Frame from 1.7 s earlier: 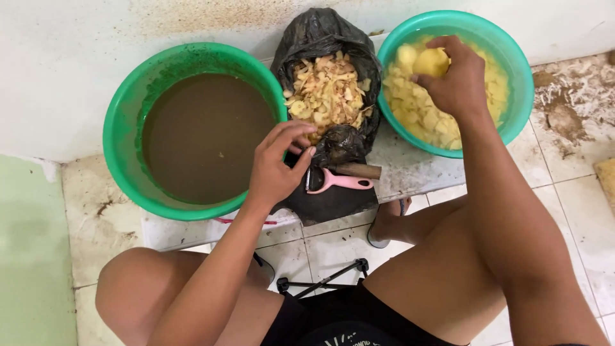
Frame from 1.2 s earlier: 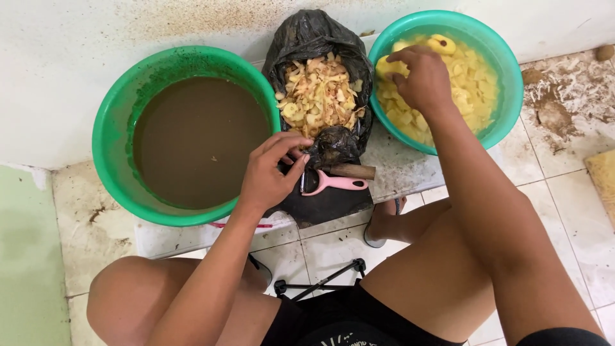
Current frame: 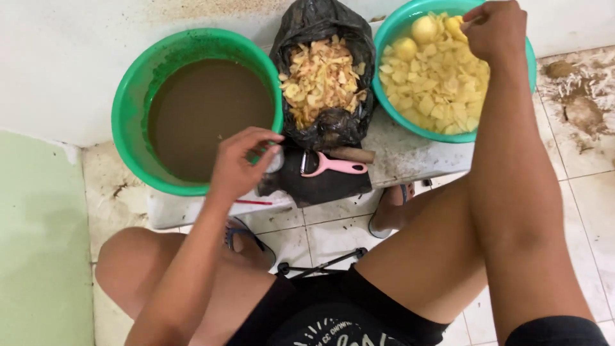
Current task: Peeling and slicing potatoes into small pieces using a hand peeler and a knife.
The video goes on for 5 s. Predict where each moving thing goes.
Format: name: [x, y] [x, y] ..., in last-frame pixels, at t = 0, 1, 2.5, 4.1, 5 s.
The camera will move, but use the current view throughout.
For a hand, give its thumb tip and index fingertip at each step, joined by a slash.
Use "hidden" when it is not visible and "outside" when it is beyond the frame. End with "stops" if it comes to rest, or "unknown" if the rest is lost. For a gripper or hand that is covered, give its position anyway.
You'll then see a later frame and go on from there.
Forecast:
left hand: [278, 147]/[282, 139] [250, 175]/[255, 165] [269, 184]/[273, 175] [277, 205]/[282, 184] unknown
right hand: [469, 22]/[463, 23] [482, 6]/[482, 12] [426, 42]/[434, 37] [368, 161]/[371, 140] [372, 117]/[377, 100]

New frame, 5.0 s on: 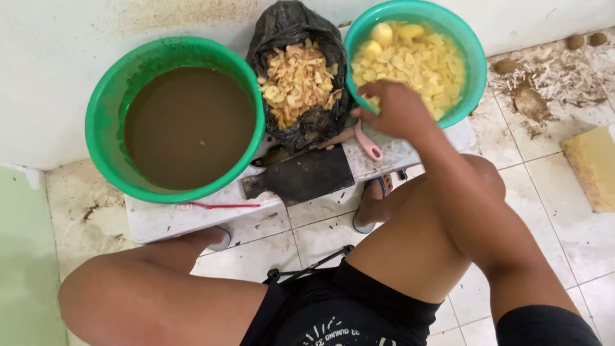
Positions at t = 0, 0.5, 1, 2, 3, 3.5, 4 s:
peeled potato with dark spots: [410, 32] [410, 32] [415, 27] [425, 16] [297, 157] [258, 152] [228, 158]
right hand: [355, 108]/[358, 93] [432, 2]/[431, 0] [404, 46]/[421, 31] [436, 3]/[424, 14] [306, 138]/[302, 145] [333, 138]/[337, 131] [341, 147]/[338, 130]

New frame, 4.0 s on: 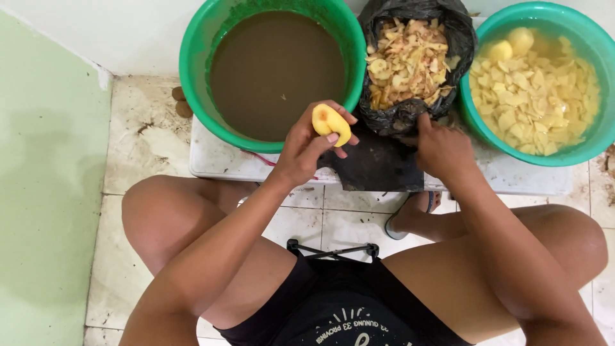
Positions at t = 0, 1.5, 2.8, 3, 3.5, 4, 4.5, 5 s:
peeled potato with dark spots: [331, 125] [314, 114] [312, 100] stops
knife with wooden handle: [400, 139] [386, 124] [383, 133] [385, 132] [383, 132] [382, 130] stops
left hand: [336, 135]/[344, 109] [295, 94]/[327, 87] [330, 108]/[319, 72] [330, 107]/[318, 75] [331, 107]/[318, 74] [323, 115]/[318, 71] [298, 100]/[313, 70] [302, 103]/[314, 69]
right hand: [422, 149]/[425, 130] [425, 153]/[419, 135] [410, 155]/[411, 148] [412, 156]/[414, 146] [411, 156]/[415, 143] [407, 156]/[411, 142] [404, 155]/[404, 142] [399, 154]/[399, 141]

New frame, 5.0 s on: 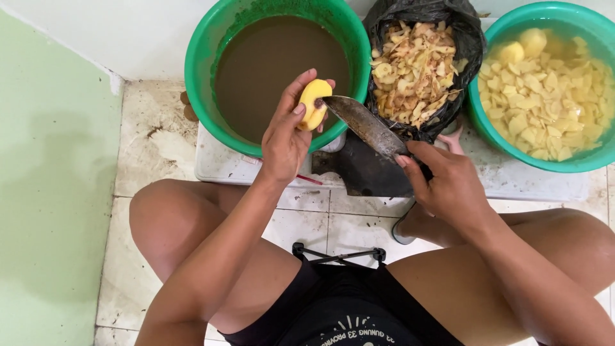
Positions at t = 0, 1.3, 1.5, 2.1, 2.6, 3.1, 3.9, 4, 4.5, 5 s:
peeled potato with dark spots: [314, 104] [324, 108] [323, 107] [322, 106] [319, 113] [329, 118] [332, 115] [333, 115] [344, 112] [348, 113]
left hand: [301, 109]/[313, 75] [326, 123]/[325, 77] [328, 124]/[322, 77] [331, 125]/[314, 79] [338, 129]/[309, 92] [340, 135]/[333, 94] [344, 128]/[328, 94] [343, 126]/[328, 93] [343, 129]/[336, 93] [353, 136]/[336, 97]
right hand: [400, 160]/[400, 147] [399, 164]/[400, 150] [400, 165]/[401, 153] [400, 166]/[398, 153] [396, 169]/[394, 157] [404, 166]/[403, 156] [400, 165]/[400, 158] [399, 165]/[398, 159] [404, 162]/[401, 160] [399, 161]/[396, 164]

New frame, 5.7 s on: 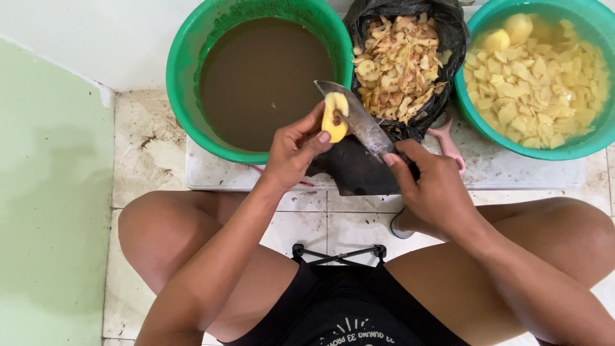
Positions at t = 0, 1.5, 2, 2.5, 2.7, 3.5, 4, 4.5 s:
peeled potato with dark spots: [334, 118] [314, 109] [314, 109] [305, 106] [299, 105] [302, 105] [306, 107] [311, 110]
knife with wooden handle: [369, 131] [390, 138] [390, 136] [372, 137] [366, 141] stops
left hand: [329, 133]/[327, 101] [317, 129]/[306, 78] [318, 129]/[306, 80] [314, 124]/[292, 76] [314, 124]/[287, 80] [312, 122]/[294, 89] [316, 125]/[301, 91] [315, 125]/[311, 84]
right hand: [388, 160]/[390, 155] [420, 152]/[420, 146] [421, 154]/[421, 143] [394, 157]/[395, 143] [383, 159]/[384, 145] [386, 161]/[386, 148] stops

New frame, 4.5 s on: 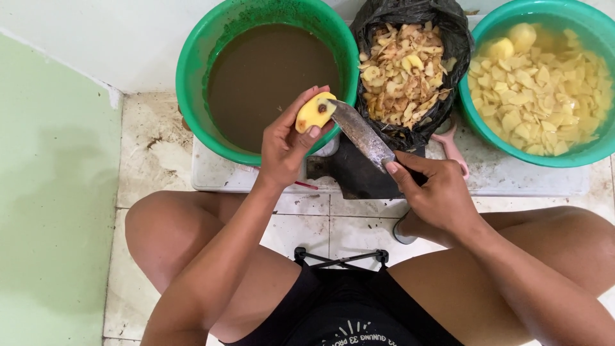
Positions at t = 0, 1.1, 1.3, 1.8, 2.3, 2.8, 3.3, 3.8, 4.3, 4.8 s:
peeled potato with dark spots: [315, 112] [339, 111] [392, 51] [370, 61] [336, 82] [337, 83] [339, 84] [338, 80] [348, 109] [353, 111]
knife with wooden handle: [371, 143] [425, 99] [463, 74] [436, 91] [404, 112] [396, 119] [393, 123] [391, 124] [391, 119] [386, 121]
left hand: [319, 127]/[315, 87] [341, 117]/[345, 89] [398, 64]/[409, 29] [373, 76]/[368, 36] [335, 100]/[326, 61] [340, 102]/[326, 64] [345, 103]/[326, 63] [336, 97]/[312, 56] [331, 100]/[354, 81] [340, 103]/[357, 84]
right hand: [392, 163]/[391, 152] [443, 123]/[446, 162] [478, 104]/[476, 141] [451, 118]/[452, 111] [424, 138]/[429, 124] [419, 140]/[422, 127] [412, 147]/[415, 133] [410, 147]/[414, 132] [414, 147]/[411, 125] [404, 148]/[403, 127]

